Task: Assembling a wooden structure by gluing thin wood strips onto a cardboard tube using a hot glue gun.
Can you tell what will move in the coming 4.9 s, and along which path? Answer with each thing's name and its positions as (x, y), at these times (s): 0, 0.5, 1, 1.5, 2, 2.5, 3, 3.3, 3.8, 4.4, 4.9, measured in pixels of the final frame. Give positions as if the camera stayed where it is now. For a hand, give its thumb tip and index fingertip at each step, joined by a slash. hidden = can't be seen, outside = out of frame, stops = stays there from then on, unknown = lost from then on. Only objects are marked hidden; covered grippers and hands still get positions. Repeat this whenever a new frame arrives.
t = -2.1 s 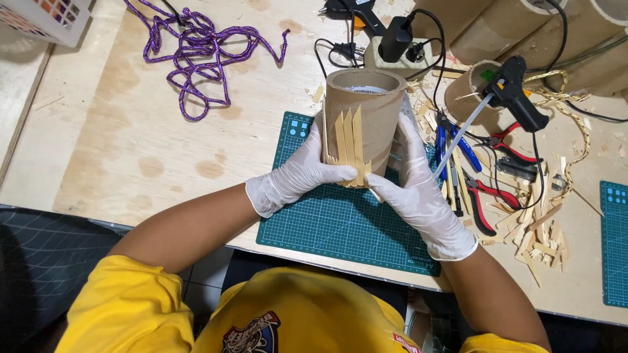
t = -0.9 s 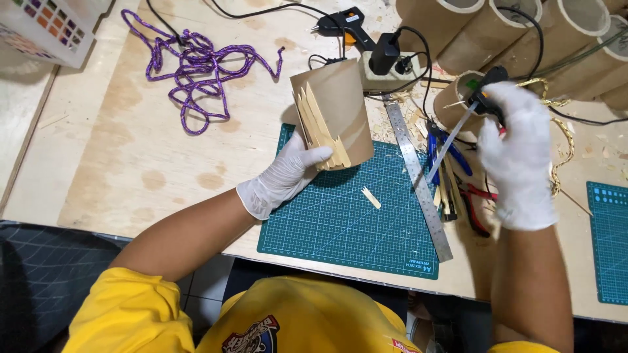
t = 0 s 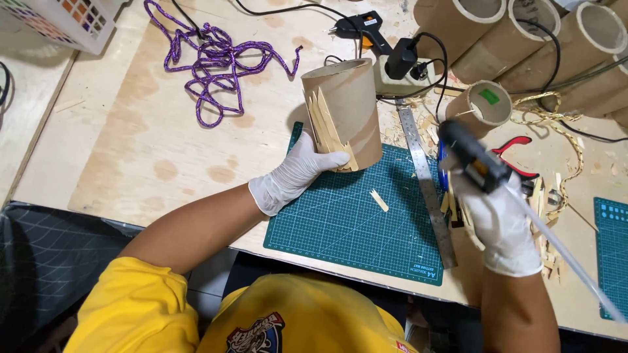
black hot glue gun with long glue stick: (475, 159) (406, 187) (406, 187) (405, 186) (404, 188) (402, 189) (401, 192) (401, 192) (401, 192) (398, 194) (486, 142)
left hand: (347, 155)/(338, 116) (349, 162)/(328, 118) (350, 162)/(328, 117) (351, 163)/(330, 119) (351, 163)/(330, 120) (350, 164)/(329, 119) (351, 165)/(331, 122) (350, 166)/(329, 120) (350, 171)/(329, 123) (357, 167)/(329, 107) (350, 160)/(337, 119)
right hand: (471, 171)/(463, 151) (421, 201)/(406, 183) (418, 198)/(398, 181) (415, 191)/(400, 179) (414, 189)/(401, 186) (416, 187)/(399, 185) (421, 190)/(401, 190) (423, 189)/(401, 190) (425, 185)/(400, 188) (408, 192)/(407, 190) (480, 170)/(475, 140)

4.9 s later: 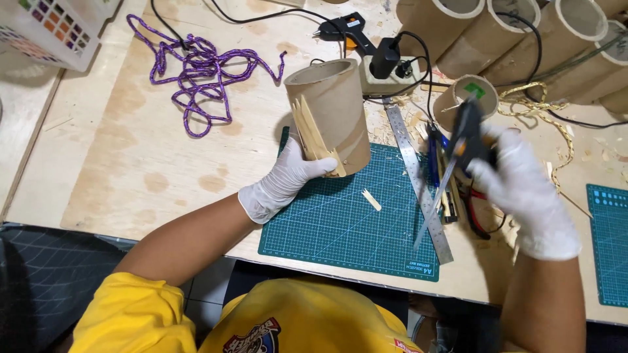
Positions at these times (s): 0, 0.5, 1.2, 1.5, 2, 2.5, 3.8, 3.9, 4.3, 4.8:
black hot glue gun with long glue stick: (469, 135) (490, 98) (494, 104) stops
short notched wood strip: (372, 200) (372, 200) (368, 197) (378, 172) (357, 160) (353, 161) (349, 158) (349, 157) (350, 157) (358, 152)
left hand: (336, 161)/(323, 121) (334, 157)/(323, 116) (338, 157)/(315, 113) (339, 163)/(318, 120) (342, 169)/(321, 126) (343, 166)/(319, 119) (344, 168)/(320, 125) (343, 168)/(318, 126) (346, 166)/(316, 115) (308, 133)/(305, 114)
right hand: (468, 163)/(461, 134) (489, 123)/(511, 93) (374, 205)/(376, 202) (379, 177)/(379, 165) (364, 168)/(366, 153) (359, 170)/(362, 154) (367, 161)/(352, 152) (365, 160)/(350, 151) (367, 160)/(354, 149) (367, 156)/(363, 146)

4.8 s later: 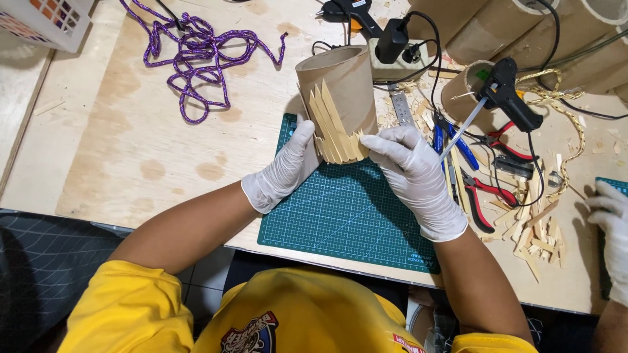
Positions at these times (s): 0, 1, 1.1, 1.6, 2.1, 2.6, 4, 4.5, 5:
black hot glue gun with long glue stick: (508, 92) (509, 90) (507, 89) (493, 101) (401, 175) (398, 176) stops
short notched wood strip: (361, 143) (353, 148) (352, 148) (345, 154) (346, 151) (346, 153) (348, 154) hidden hidden
left hand: (309, 122)/(306, 102) (342, 149)/(336, 95) (341, 148)/(338, 99) (341, 151)/(334, 101) (346, 152)/(325, 105) (348, 152)/(324, 103) stops
right hand: (370, 147)/(366, 136) (501, 124)/(529, 82) (501, 120)/(530, 84) (487, 131)/(486, 104) (413, 191)/(408, 173) (410, 192)/(405, 175) (404, 185)/(398, 173) (398, 186)/(392, 176) (399, 189)/(393, 182)

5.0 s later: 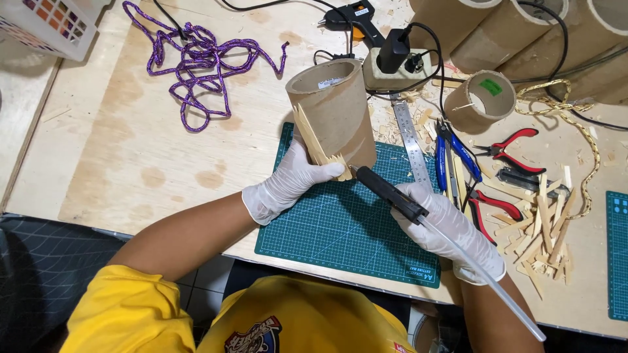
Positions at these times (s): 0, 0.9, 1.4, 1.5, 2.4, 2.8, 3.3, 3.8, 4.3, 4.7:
large cardboard tube with wood strips: (332, 119) (328, 116) (329, 116) (327, 115) (319, 108) (322, 109) (325, 112) (322, 113) (327, 116) (326, 111)
black hot glue gun with long glue stick: (391, 194) (392, 196) (374, 210) (379, 210) (509, 101) stops
left hand: (345, 168)/(321, 111) (345, 167)/(321, 112) (349, 172)/(323, 110) (349, 168)/(319, 107) (336, 155)/(322, 118) (340, 159)/(325, 114) (341, 161)/(322, 109) (339, 160)/(322, 115) (343, 158)/(319, 114) (344, 158)/(314, 105)
right hand: (396, 203)/(390, 196) (394, 210)/(386, 210) (408, 226)/(390, 194) (413, 224)/(394, 192) (589, 112)/(602, 108) (621, 171)/outside (566, 352)/(570, 343) (559, 276)/(566, 272) (569, 258)/(579, 254) (372, 169)/(371, 150)

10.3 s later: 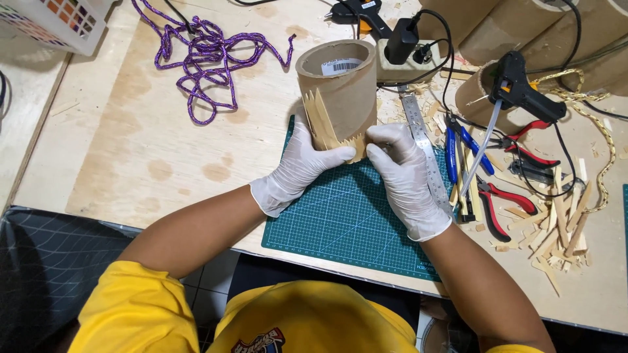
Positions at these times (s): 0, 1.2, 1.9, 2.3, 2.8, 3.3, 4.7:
large cardboard tube with wood strips: (338, 101) (350, 102) (341, 97) (342, 99) (342, 103) (331, 103) (347, 116)
black hot glue gun with long glue stick: (522, 88) (522, 88) (522, 88) (522, 88) (522, 88) (522, 88) (423, 176)
left hand: (359, 149)/(322, 92) (368, 158)/(318, 85) (359, 153)/(310, 80) (357, 154)/(313, 79) (359, 154)/(324, 92) (358, 150)/(330, 98) (358, 169)/(337, 105)
right hand: (366, 146)/(365, 133) (361, 151)/(375, 145) (357, 152)/(369, 135) (356, 153)/(368, 136) (358, 155)/(371, 138) (367, 166)/(372, 139) (416, 201)/(408, 184)

